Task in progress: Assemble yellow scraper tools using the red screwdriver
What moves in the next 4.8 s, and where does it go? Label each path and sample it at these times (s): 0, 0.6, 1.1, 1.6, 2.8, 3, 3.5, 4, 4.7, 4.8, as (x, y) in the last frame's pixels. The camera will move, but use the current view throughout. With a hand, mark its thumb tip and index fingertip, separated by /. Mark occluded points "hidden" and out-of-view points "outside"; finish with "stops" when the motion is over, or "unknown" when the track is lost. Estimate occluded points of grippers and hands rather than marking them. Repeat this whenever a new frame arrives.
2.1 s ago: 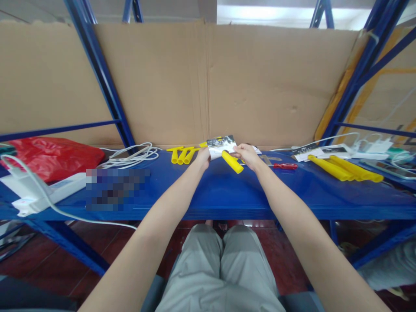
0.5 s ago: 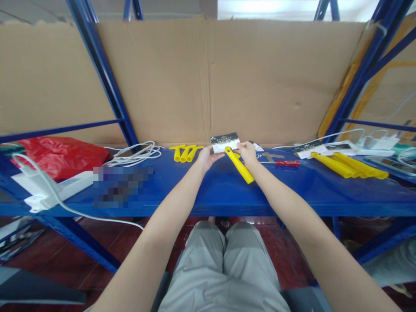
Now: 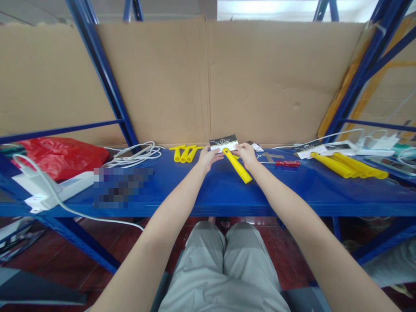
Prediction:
yellow scraper with black-and-white card sleeve: (233, 159) (231, 165) (231, 168) (231, 168) (297, 134) (338, 139) (333, 148) (328, 156) (337, 159) (337, 159)
left hand: (220, 149)/(217, 143) (216, 152)/(208, 143) (214, 154)/(208, 146) (210, 151)/(207, 145) (218, 154)/(209, 147) (223, 154)/(214, 148) (227, 158)/(220, 150) (227, 164)/(232, 162) (218, 156)/(221, 153) (205, 155)/(204, 149)
right hand: (234, 144)/(237, 147) (222, 157)/(228, 151) (224, 163)/(222, 156) (224, 163)/(216, 153) (288, 131)/(283, 130) (327, 138)/(324, 135) unknown

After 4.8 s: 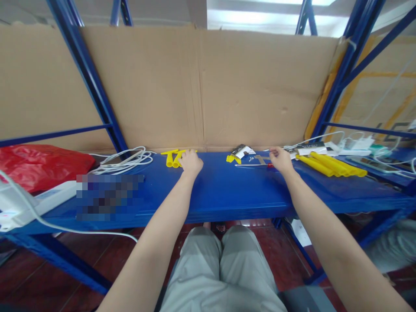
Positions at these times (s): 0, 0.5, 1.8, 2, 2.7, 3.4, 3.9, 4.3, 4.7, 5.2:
yellow T-shaped scraper handle: (185, 155) (187, 157) (204, 161) (204, 161) (204, 167) (203, 170) (203, 171) stops
metal scraper blade: (261, 159) (261, 159) (261, 159) (261, 159) (261, 159) (261, 159) (258, 159) (258, 157) (249, 151) (226, 161)
red-handled screwdriver: (269, 166) (269, 166) (269, 166) (269, 166) (277, 167) (281, 169) stops
left hand: (199, 159)/(198, 153) (187, 163)/(185, 160) (204, 167)/(199, 160) (204, 164)/(206, 158) (207, 166)/(211, 160) (212, 171)/(215, 166) (211, 170)/(216, 165) (212, 169)/(218, 166) (216, 170)/(219, 166) (217, 167)/(222, 163)
right hand: (272, 153)/(268, 150) (271, 155)/(267, 152) (269, 161)/(266, 159) (268, 162)/(266, 163) (274, 162)/(269, 163) (257, 160)/(260, 158) (256, 160)/(263, 159) (254, 157)/(265, 159) (251, 155)/(253, 156) (231, 166)/(234, 166)

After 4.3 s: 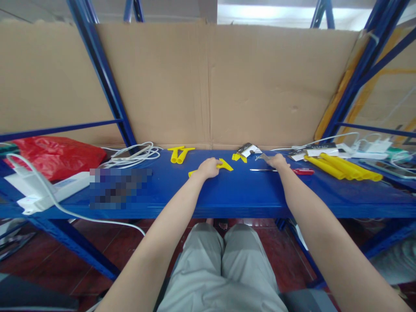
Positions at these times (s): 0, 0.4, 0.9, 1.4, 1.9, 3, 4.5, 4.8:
metal scraper blade: (265, 157) (256, 149) (233, 159) (232, 158) (233, 158) (238, 162) (233, 167) (233, 167)
left hand: (218, 167)/(223, 164) (221, 168)/(224, 164) (222, 165)/(227, 161) (223, 164)/(228, 159) (222, 166)/(233, 160) (230, 168)/(238, 161) (227, 169)/(232, 166) (227, 170)/(232, 166)
right hand: (260, 156)/(271, 158) (257, 154)/(259, 155) (236, 165)/(240, 165) (234, 166)/(237, 170) (235, 166)/(237, 167) (236, 159)/(238, 163) (247, 160)/(246, 163) (242, 161)/(244, 164)

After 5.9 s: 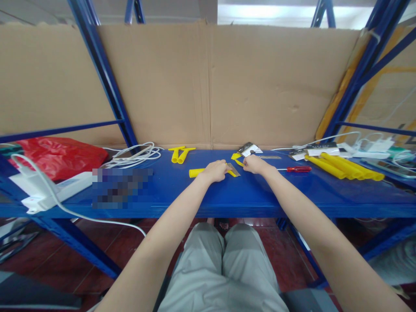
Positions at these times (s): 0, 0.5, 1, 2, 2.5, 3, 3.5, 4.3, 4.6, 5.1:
small yellow clamp plate: (239, 162) (246, 154) (250, 150) (241, 157) (239, 161) (238, 162) (238, 163) (235, 167) stops
right hand: (246, 166)/(244, 168) (247, 154)/(247, 155) (253, 148)/(248, 149) (242, 160)/(242, 159) (240, 163)/(243, 164) (240, 164)/(243, 164) (239, 165)/(243, 165) (235, 167)/(240, 167) stops

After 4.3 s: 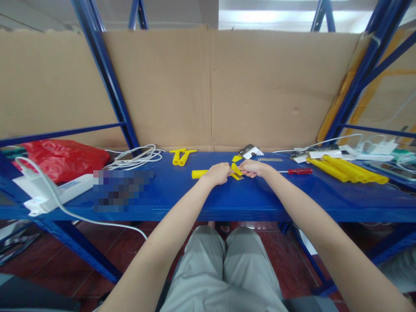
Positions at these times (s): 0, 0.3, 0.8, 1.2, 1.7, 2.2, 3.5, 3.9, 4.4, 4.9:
small yellow clamp plate: (236, 169) (235, 170) (235, 170) (234, 170) (234, 171) (236, 160) (237, 164) (236, 170) (238, 167) (245, 167)
left hand: (229, 173)/(232, 175) (229, 174)/(232, 174) (229, 175)/(230, 171) (229, 174)/(230, 170) (228, 174)/(231, 172) (230, 165)/(234, 163) (227, 169)/(235, 165) (226, 173)/(234, 170) (227, 173)/(231, 174) (225, 173)/(231, 173)
right hand: (236, 170)/(241, 170) (235, 170)/(241, 170) (237, 171)/(239, 171) (237, 172)/(239, 171) (233, 170)/(240, 170) (240, 164)/(246, 165) (238, 172)/(239, 168) (237, 168)/(240, 169) (238, 166)/(239, 165) (246, 167)/(244, 166)

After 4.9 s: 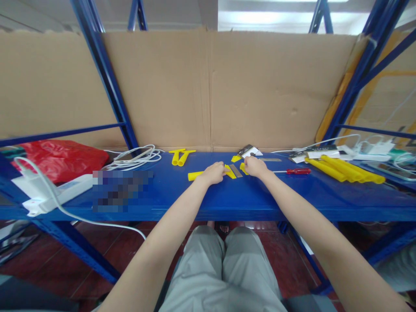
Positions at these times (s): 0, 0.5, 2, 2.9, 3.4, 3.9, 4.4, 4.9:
metal scraper blade: (236, 171) (235, 171) (232, 164) (234, 163) (234, 162) (234, 166) (234, 172) (234, 172)
left hand: (224, 173)/(230, 174) (224, 173)/(229, 172) (226, 168)/(234, 165) (224, 167)/(234, 163) (223, 168)/(234, 163) (223, 169)/(233, 166) (225, 172)/(233, 173) (225, 173)/(233, 173)
right hand: (245, 167)/(243, 166) (236, 174)/(241, 177) (238, 170)/(241, 169) (233, 168)/(238, 167) (233, 167)/(237, 166) (240, 164)/(242, 165) (238, 168)/(245, 169) unknown

